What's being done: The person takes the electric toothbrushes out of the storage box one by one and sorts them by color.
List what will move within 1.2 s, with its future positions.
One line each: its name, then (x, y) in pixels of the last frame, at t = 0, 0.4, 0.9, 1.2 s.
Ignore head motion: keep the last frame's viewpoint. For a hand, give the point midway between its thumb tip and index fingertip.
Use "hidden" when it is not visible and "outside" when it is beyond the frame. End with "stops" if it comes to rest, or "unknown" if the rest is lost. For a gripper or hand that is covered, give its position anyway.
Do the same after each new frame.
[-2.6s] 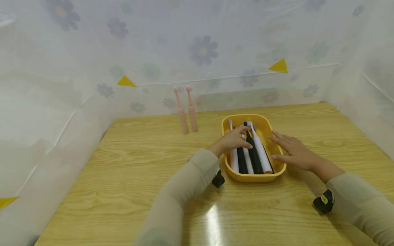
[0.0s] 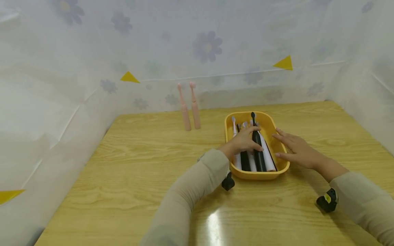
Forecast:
black electric toothbrush: (257, 144) (256, 143) (252, 137) (249, 136)
left hand: (265, 139) (262, 134) (256, 127) (252, 125)

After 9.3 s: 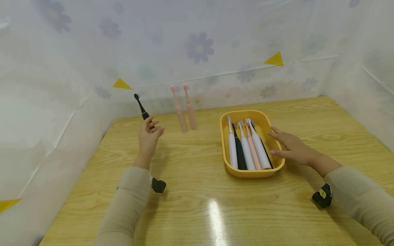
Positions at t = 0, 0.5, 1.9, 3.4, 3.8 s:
left hand: (160, 121) (173, 123) (208, 128) (230, 120) (235, 119)

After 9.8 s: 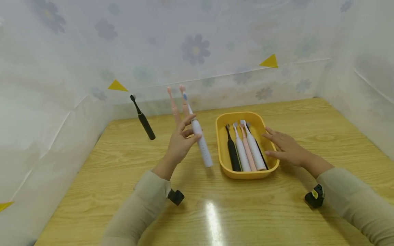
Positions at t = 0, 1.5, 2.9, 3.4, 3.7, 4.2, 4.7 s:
white electric toothbrush with blue bristles: (199, 135) (143, 138) (119, 137) (115, 137) stops
left hand: (200, 125) (141, 131) (119, 132) (116, 132) (113, 133) stops

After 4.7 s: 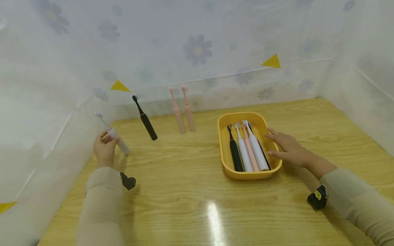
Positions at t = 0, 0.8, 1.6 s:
left hand: (114, 134) (109, 136) (138, 132)

